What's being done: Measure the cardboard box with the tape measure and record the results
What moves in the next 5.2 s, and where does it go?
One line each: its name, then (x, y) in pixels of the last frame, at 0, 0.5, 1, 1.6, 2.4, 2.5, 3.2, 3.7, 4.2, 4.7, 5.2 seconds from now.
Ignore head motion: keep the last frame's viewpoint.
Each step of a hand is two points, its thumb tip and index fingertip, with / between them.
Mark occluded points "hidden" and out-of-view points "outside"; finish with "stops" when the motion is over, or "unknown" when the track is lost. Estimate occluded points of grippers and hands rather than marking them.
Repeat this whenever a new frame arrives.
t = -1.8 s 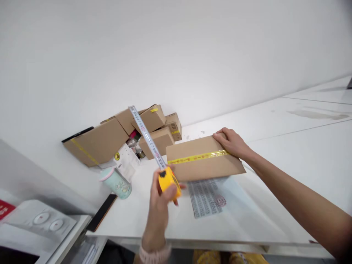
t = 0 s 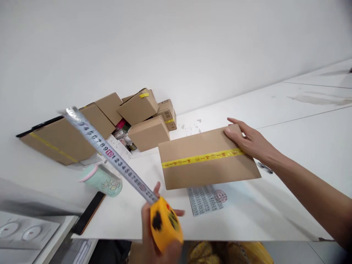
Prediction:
cardboard box with yellow tape stripe: (208, 158) (194, 144) stops
yellow tape measure: (165, 224) (163, 176) (183, 202) (205, 201) (180, 139) stops
black and clear pen: (265, 168) (265, 168) (265, 168) (265, 168) (259, 158) (257, 160) (239, 178) (243, 173) stops
left hand: (167, 224)/(161, 189) (171, 179)/(163, 167) (194, 217)/(182, 180) (215, 227)/(202, 183) (185, 144)/(178, 134) (197, 161)/(196, 153) (223, 206)/(222, 194) stops
right hand: (226, 131)/(225, 120) (223, 144)/(222, 136) (239, 121)/(229, 120) (223, 159)/(216, 163) (246, 152)/(250, 156) unknown

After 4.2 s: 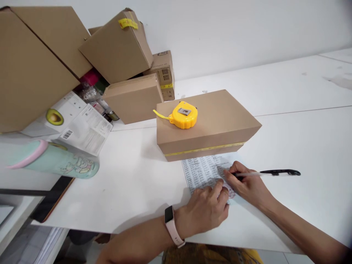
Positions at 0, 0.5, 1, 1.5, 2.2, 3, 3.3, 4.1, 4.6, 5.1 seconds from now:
black and clear pen: (263, 173) (263, 173) (264, 172) (264, 172) (266, 171) (264, 170) (264, 171) (264, 170) (272, 186) (252, 183)
left hand: (228, 206)/(227, 191) (227, 205)/(226, 192) (227, 205)/(227, 192) (227, 205)/(227, 191) (227, 205)/(227, 191) (227, 205)/(227, 191) (227, 205)/(227, 191) (227, 205)/(227, 191) (226, 206)/(227, 192) (200, 159)/(205, 149)
right hand: (223, 170)/(233, 180) (224, 171)/(234, 180) (225, 170)/(235, 180) (225, 170)/(236, 179) (227, 169)/(238, 178) (227, 170)/(237, 178) (226, 169)/(237, 178) (227, 169)/(238, 177) (244, 166)/(242, 166) (253, 163)/(240, 158)

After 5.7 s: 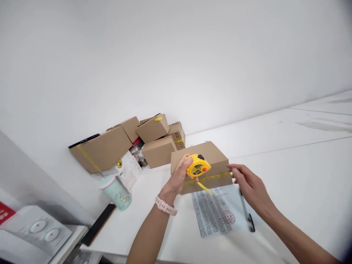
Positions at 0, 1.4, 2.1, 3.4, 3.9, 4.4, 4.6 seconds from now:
cardboard box with yellow tape stripe: (206, 166) (206, 166) (206, 166) (206, 166) (206, 166) (197, 158) (199, 159)
yellow tape measure: (197, 166) (163, 163) (161, 163) (209, 191) (170, 195) (166, 172) (175, 192)
left hand: (192, 157)/(197, 157) (161, 156)/(165, 158) (159, 158)/(163, 160) (196, 174)/(207, 180) (174, 191)/(170, 185) (166, 169)/(165, 166) (177, 186)/(175, 179)
right hand: (235, 169)/(227, 169) (211, 150)/(214, 152) (212, 150)/(217, 154) (192, 143)/(192, 148) (229, 142)/(224, 145) (211, 144)/(213, 138) (211, 147)/(215, 138)

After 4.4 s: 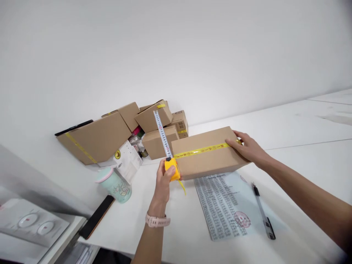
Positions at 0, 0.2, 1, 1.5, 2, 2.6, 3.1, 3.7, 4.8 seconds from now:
cardboard box with yellow tape stripe: (208, 153) (207, 153) (209, 154) (210, 155) (210, 156) (206, 156) (201, 160) stops
yellow tape measure: (172, 169) (185, 194) (239, 227) (242, 229) (229, 233) (176, 195) (196, 239) (225, 243) (185, 149)
black and clear pen: (263, 211) (263, 211) (263, 211) (263, 211) (263, 211) (263, 211) (263, 211) (263, 211) (285, 209)
left hand: (174, 167)/(171, 161) (190, 190)/(184, 178) (249, 235)/(235, 213) (258, 241)/(237, 214) (237, 245)/(217, 207) (182, 194)/(175, 183) (205, 259)/(198, 213) outside/(207, 202) (234, 220)/(236, 217)
right hand: (228, 137)/(228, 131) (227, 141)/(230, 131) (219, 136)/(206, 131) (216, 136)/(202, 135) (220, 137)/(208, 130) (233, 156)/(232, 139) (265, 150)/(252, 145) (244, 199)/(239, 203) (252, 191)/(253, 198)

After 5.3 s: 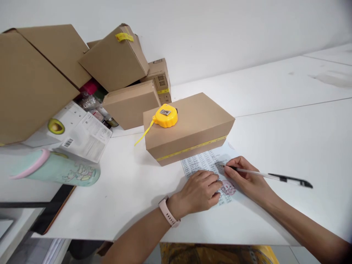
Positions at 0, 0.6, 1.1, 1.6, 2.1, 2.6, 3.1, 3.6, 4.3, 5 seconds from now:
black and clear pen: (265, 175) (258, 168) (257, 168) (259, 167) (258, 167) (258, 166) (260, 165) (259, 167) (259, 165) (260, 164)
right hand: (225, 168)/(228, 169) (224, 169)/(234, 178) (223, 170)/(233, 178) (224, 169)/(235, 177) (225, 169)/(236, 178) (225, 170)/(237, 178) stops

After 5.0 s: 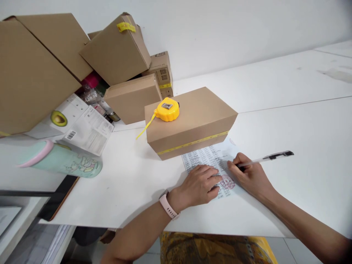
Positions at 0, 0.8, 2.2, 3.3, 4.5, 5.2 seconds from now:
yellow tape measure: (168, 110) (168, 110) (160, 110) (131, 123) (197, 152) (212, 150)
black and clear pen: (261, 159) (252, 174) (238, 178) stops
left hand: (219, 186)/(222, 181) (217, 181)/(222, 176) (150, 94)/(162, 101) (123, 113)/(132, 119) (207, 141)/(201, 134) (238, 143)/(218, 140)
right hand: (228, 163)/(239, 171) (246, 159)/(234, 154) (240, 69)/(242, 87) (210, 97)/(213, 106) (189, 82)/(187, 89) (181, 93)/(178, 95)

